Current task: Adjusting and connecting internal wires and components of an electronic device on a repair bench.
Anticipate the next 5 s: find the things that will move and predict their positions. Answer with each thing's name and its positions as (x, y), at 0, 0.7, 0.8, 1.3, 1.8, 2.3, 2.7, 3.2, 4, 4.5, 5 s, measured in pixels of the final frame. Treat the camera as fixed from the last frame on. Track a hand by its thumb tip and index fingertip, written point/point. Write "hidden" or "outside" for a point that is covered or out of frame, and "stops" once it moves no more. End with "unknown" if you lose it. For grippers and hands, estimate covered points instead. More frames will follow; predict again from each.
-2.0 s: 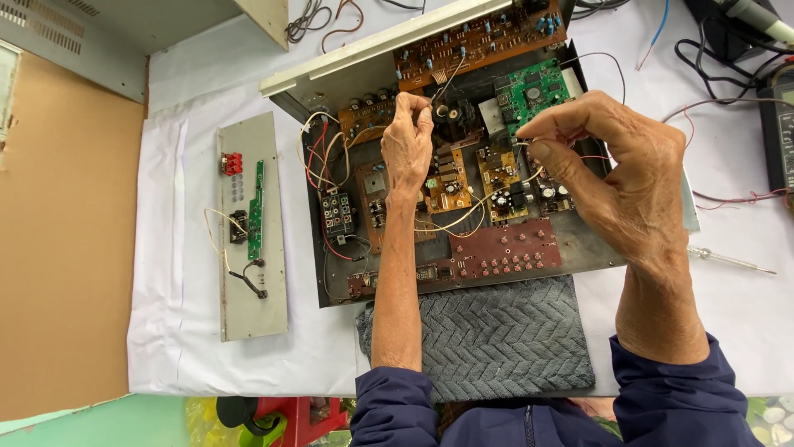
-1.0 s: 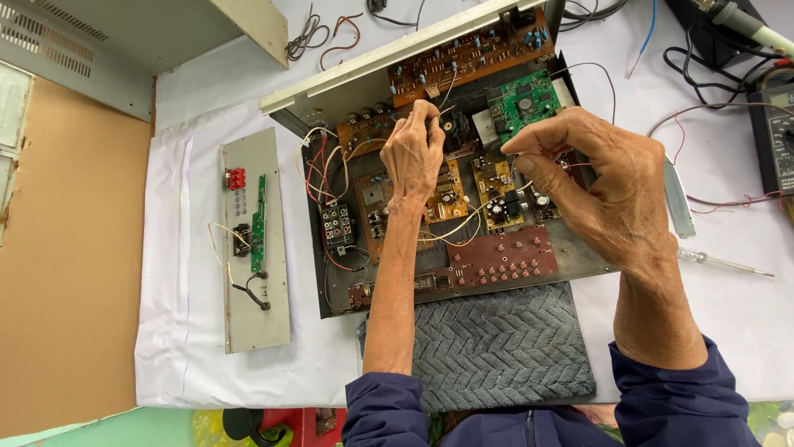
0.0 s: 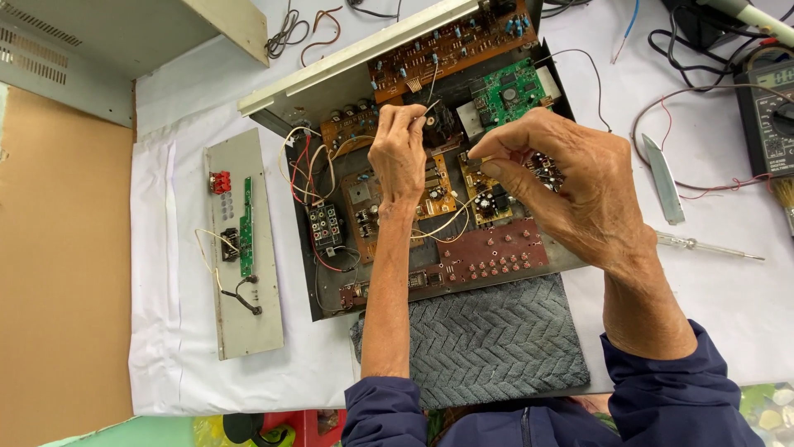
thin white wire: (429, 107) (424, 123) (424, 125) (432, 139) (424, 148) (425, 151) (428, 154) (429, 158) (426, 158) (428, 157) (434, 156)
left hand: (420, 117)/(420, 114) (411, 128)/(412, 128) (413, 130)/(415, 130) (420, 140)/(422, 142) (411, 147)/(413, 150) (411, 149)/(414, 154) (413, 152)/(416, 156) (415, 154)/(419, 158) stops
right hand: (482, 158)/(478, 155) (494, 148)/(491, 146) (497, 143)/(497, 140) (502, 137)/(505, 137) (498, 141)/(504, 137) (490, 145)/(499, 140) (497, 143)/(500, 141) (501, 141)/(496, 144) (480, 151)/(481, 151) (474, 155)/(483, 152) (478, 148)/(487, 148)

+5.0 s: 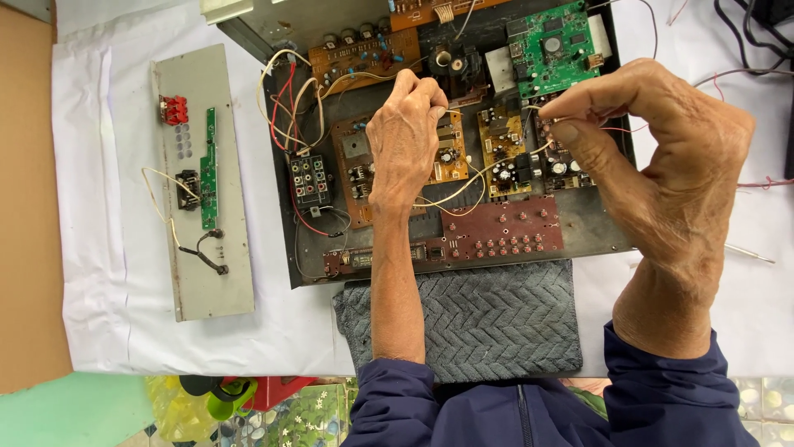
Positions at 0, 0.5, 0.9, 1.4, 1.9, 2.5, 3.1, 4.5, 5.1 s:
thin white wire: (452, 112) (460, 113) (463, 112) (462, 112) (463, 110) (465, 110) (468, 109) (477, 103) (478, 103)
left hand: (431, 104)/(435, 117) (443, 104)/(446, 114) (442, 104)/(448, 115) (444, 104)/(447, 113) (444, 102)/(448, 110) (443, 102)/(448, 112) (448, 100)/(451, 109) (460, 96)/(463, 104) (459, 95)/(462, 102)
right hand: (546, 113)/(557, 115) (561, 108)/(567, 108) (599, 90)/(612, 96) (735, 92)/(729, 94) outside/(740, 133) outside outside (544, 58)/(550, 53) (575, 48)/(567, 48)

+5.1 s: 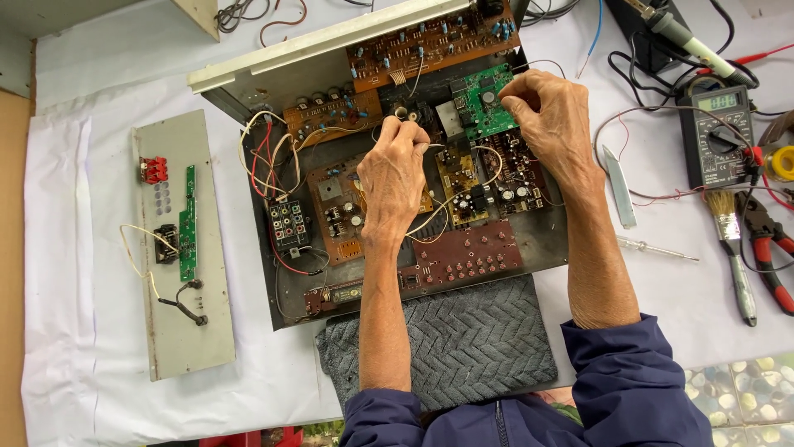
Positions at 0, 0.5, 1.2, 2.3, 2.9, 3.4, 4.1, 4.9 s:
thin white wire: (434, 145) (432, 143) (437, 145) (436, 141) (437, 141) (438, 140) (370, 133) (370, 132)
square green circuit board: (489, 98) (487, 97) (484, 94) (474, 95) (479, 90) (479, 88) (478, 79) (466, 87)
right hand: (507, 98)/(500, 98) (504, 99)/(497, 101) (481, 103)/(477, 91) (487, 96)/(475, 97) (459, 128)/(480, 110) (463, 117)/(483, 112) (479, 105)/(487, 104) (488, 111)/(492, 107)

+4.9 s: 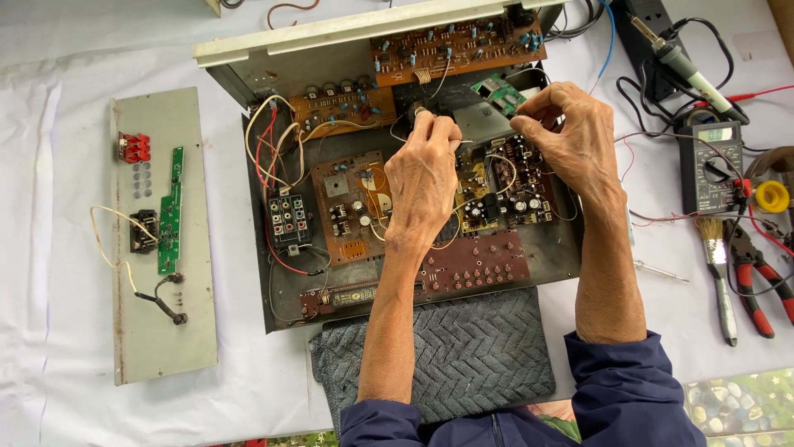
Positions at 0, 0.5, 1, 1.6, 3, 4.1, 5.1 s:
square green circuit board: (501, 96) (493, 109) (488, 110) (490, 104) (501, 109) (496, 102) (493, 103)
left hand: (445, 136)/(452, 143) (455, 133)/(456, 139) (456, 131)/(457, 136) (446, 123)/(450, 129) (452, 123)/(454, 129) (458, 125)/(461, 129) (462, 124)/(466, 129)
right hand: (515, 122)/(520, 119) (508, 129)/(518, 117) (506, 132)/(514, 120) (506, 127)/(512, 118) (524, 122)/(523, 113) (501, 151)/(496, 126) (494, 143)/(495, 128)

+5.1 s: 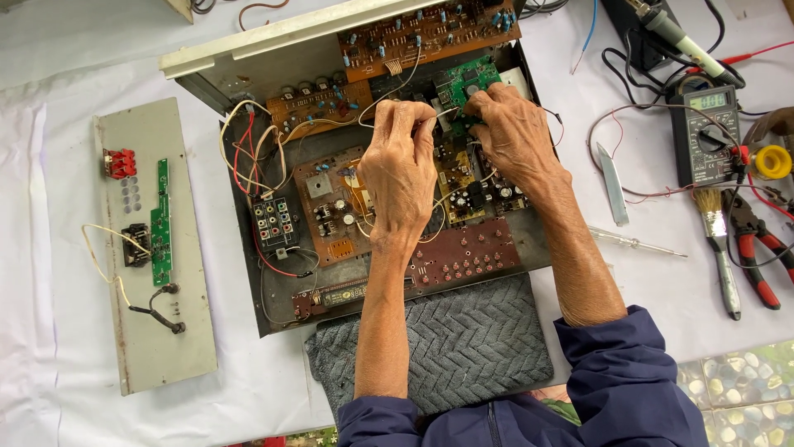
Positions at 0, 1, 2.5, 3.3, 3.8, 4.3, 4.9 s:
thin white wire: (361, 119) (362, 120) (362, 121) (366, 124) (371, 127) stops
left hand: (430, 114)/(433, 119) (430, 113)/(435, 119) (434, 117)/(437, 124) (443, 119)/(444, 126) (448, 120)/(449, 125) stops
right hand: (475, 129)/(473, 114) (517, 112)/(504, 98) (497, 91)/(496, 88) (463, 120)/(467, 117) (468, 115)/(477, 118) stops

